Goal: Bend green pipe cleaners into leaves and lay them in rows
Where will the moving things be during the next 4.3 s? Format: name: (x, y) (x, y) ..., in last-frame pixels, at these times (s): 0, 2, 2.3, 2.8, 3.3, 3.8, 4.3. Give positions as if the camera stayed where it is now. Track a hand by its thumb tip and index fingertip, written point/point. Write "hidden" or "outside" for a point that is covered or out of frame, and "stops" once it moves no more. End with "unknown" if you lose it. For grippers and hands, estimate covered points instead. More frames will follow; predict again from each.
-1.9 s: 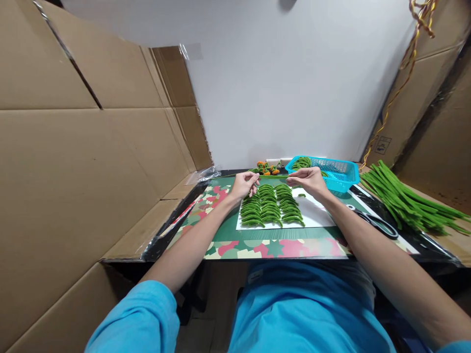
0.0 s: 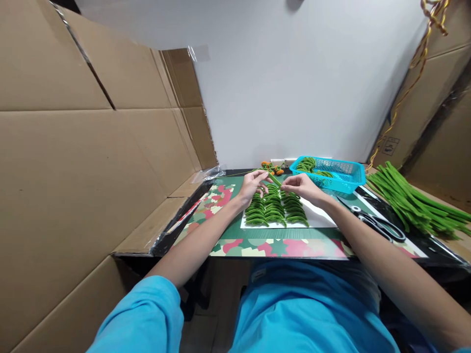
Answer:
green pipe cleaner: (276, 181) (294, 159) (304, 159) (290, 173) (279, 176) stops
left hand: (272, 172)/(268, 175) (405, 337)/outside (292, 167)/(296, 174) (283, 171)/(280, 175) (279, 172)/(278, 177) (280, 173)/(276, 179) (283, 176)/(278, 180)
right hand: (279, 188)/(281, 191) (295, 165)/(296, 169) (300, 162)/(300, 167) (286, 175)/(285, 175) (281, 179)/(283, 179) stops

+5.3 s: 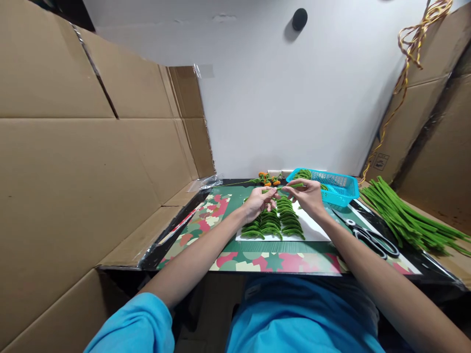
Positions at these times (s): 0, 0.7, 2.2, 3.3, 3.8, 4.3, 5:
left hand: (280, 187)/(277, 192) (278, 189)/(276, 193) (285, 193)/(277, 195) (282, 190)/(275, 194) (286, 196)/(277, 198) (285, 194)/(276, 195) (282, 189)/(277, 193)
right hand: (282, 188)/(286, 188) (282, 191)/(283, 188) (283, 197)/(282, 202) (284, 198)/(280, 196) (283, 200)/(282, 202) (284, 199)/(281, 198) (283, 194)/(280, 193)

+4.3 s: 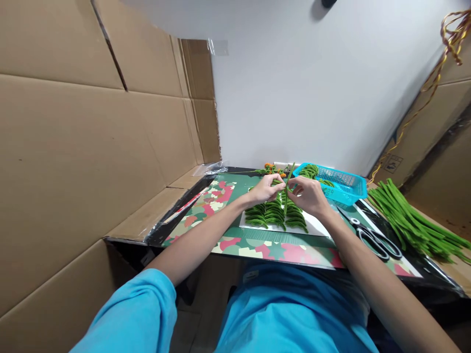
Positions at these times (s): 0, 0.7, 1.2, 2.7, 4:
green pipe cleaner: (286, 183) (286, 181) (288, 184) (288, 180) (291, 170)
right hand: (289, 191)/(287, 189) (290, 185)/(286, 184) (291, 186)/(287, 186) (291, 179)/(292, 181) (287, 176)/(291, 184)

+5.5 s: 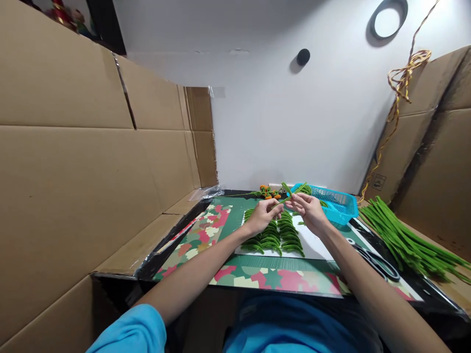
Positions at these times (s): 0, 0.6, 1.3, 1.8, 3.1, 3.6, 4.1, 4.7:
green pipe cleaner: (286, 197) (282, 206) (281, 204) (284, 202) (282, 199) (281, 200) (281, 198) (281, 205)
right hand: (291, 195)/(292, 199) (278, 218)/(282, 225) (278, 211)/(282, 217) (283, 205)/(286, 210) (286, 205)/(283, 203) (285, 204)/(281, 203) (284, 203)/(283, 197) (285, 207)/(282, 207)

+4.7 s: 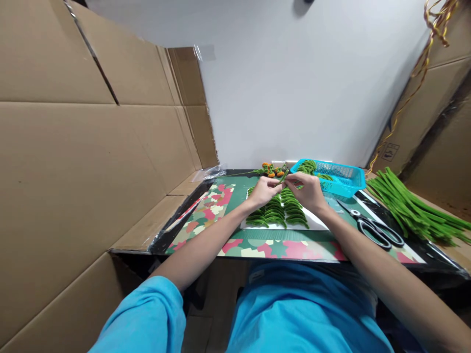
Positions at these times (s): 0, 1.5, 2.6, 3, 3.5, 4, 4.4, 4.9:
left hand: (291, 185)/(279, 193) (288, 180)/(284, 184) (288, 181)/(282, 182) (287, 178)/(282, 181) (286, 187)/(276, 187) (287, 189)/(277, 190) (289, 186)/(283, 188) (291, 179)/(282, 181)
right hand: (287, 182)/(283, 182) (286, 179)/(287, 181) (286, 184)/(286, 189) (287, 179)/(283, 179) (284, 186)/(281, 190) (285, 188)/(286, 197) (292, 178)/(294, 181) (287, 184)/(292, 193)

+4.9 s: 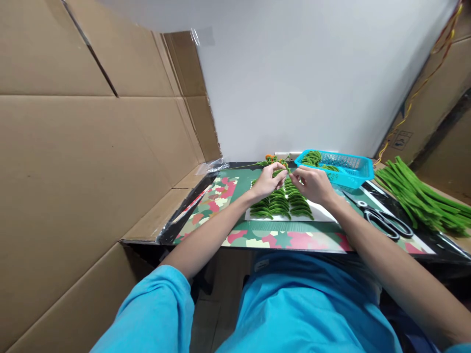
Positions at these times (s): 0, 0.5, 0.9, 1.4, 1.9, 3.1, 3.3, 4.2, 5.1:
left hand: (294, 170)/(285, 172) (292, 170)/(286, 172) (292, 171)/(286, 172) (291, 172)/(284, 174) (292, 173)/(285, 175) (292, 173)/(286, 175) (296, 173)/(288, 173) (290, 180)/(292, 179) (292, 175)/(290, 179)
right hand: (290, 175)/(296, 184) (288, 177)/(294, 187) (288, 178)/(294, 188) (293, 172)/(286, 167) (285, 181)/(286, 171) (288, 167)/(297, 180) (290, 164)/(295, 176) (290, 165)/(301, 173) (293, 162)/(300, 176)

